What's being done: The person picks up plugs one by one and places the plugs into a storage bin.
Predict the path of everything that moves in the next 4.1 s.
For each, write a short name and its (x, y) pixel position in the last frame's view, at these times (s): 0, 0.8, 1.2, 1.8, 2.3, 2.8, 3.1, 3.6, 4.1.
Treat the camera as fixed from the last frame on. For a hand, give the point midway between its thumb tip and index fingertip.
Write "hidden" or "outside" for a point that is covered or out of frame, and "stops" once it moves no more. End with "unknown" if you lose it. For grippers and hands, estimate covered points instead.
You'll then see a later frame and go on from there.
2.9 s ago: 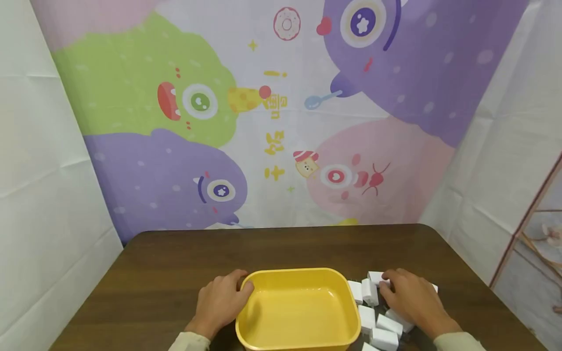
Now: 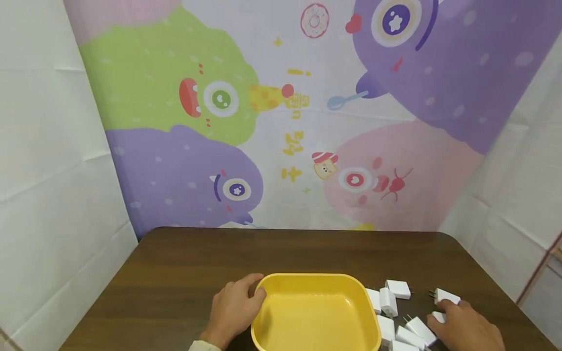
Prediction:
white plug charger: hidden (442, 319) (441, 315) (438, 311) (432, 305) (424, 302) (417, 296) (408, 291) (401, 285)

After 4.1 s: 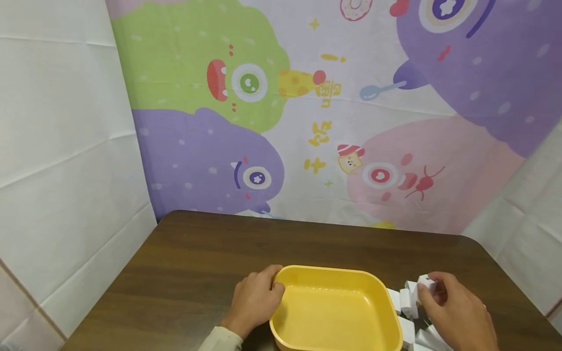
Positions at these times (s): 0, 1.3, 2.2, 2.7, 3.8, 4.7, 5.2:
white plug charger: (425, 288) (397, 278) (371, 286) (357, 291) (330, 297) (320, 314) (310, 320)
right hand: (415, 276) (389, 267) (358, 277) (346, 286) (320, 291) (311, 309) (303, 315)

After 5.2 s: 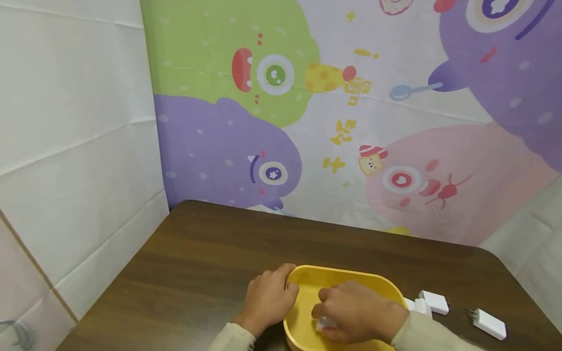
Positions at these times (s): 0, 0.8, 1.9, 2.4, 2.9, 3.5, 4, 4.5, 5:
right hand: (317, 318) (312, 318) (340, 288) (367, 283) (382, 284) (410, 299) (430, 319) (434, 324) (437, 330)

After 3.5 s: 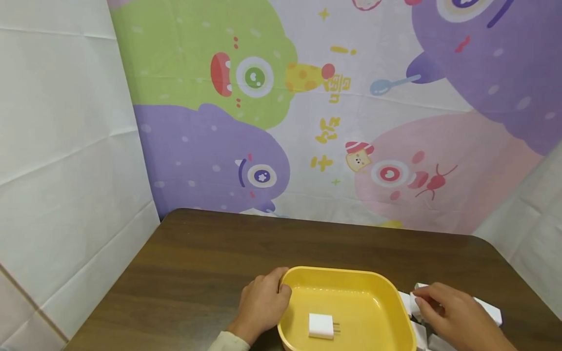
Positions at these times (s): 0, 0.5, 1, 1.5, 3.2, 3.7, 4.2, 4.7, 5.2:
white plug charger: hidden (448, 338) (448, 338) (448, 338) (461, 336) stops
right hand: (403, 294) (425, 312) (430, 317) (433, 323) (440, 328) (440, 327) (441, 323) stops

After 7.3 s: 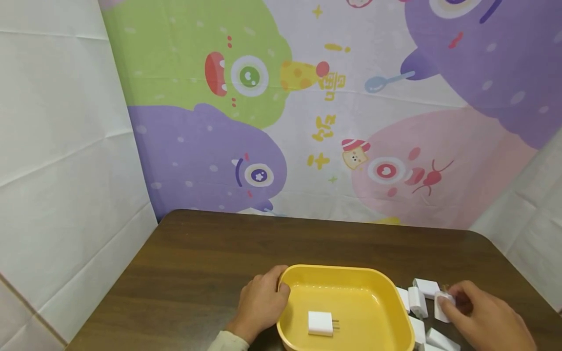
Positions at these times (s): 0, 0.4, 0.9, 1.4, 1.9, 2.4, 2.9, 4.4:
white plug charger: (443, 306) (436, 305) (426, 300) (413, 295) (399, 293) (382, 295) (362, 296) (340, 295)
right hand: (431, 292) (423, 289) (411, 288) (400, 285) (386, 282) (370, 283) (352, 285) (332, 284)

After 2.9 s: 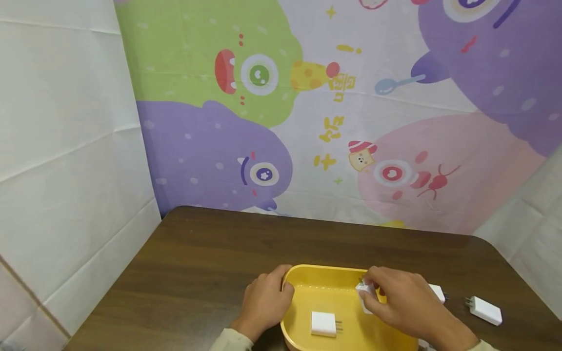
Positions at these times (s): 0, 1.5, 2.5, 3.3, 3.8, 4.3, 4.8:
white plug charger: (366, 297) (344, 296) (330, 296) (323, 298) (324, 297) (328, 300) (328, 300)
right hand: (357, 287) (336, 285) (321, 290) (317, 290) (319, 285) (329, 278) (353, 273)

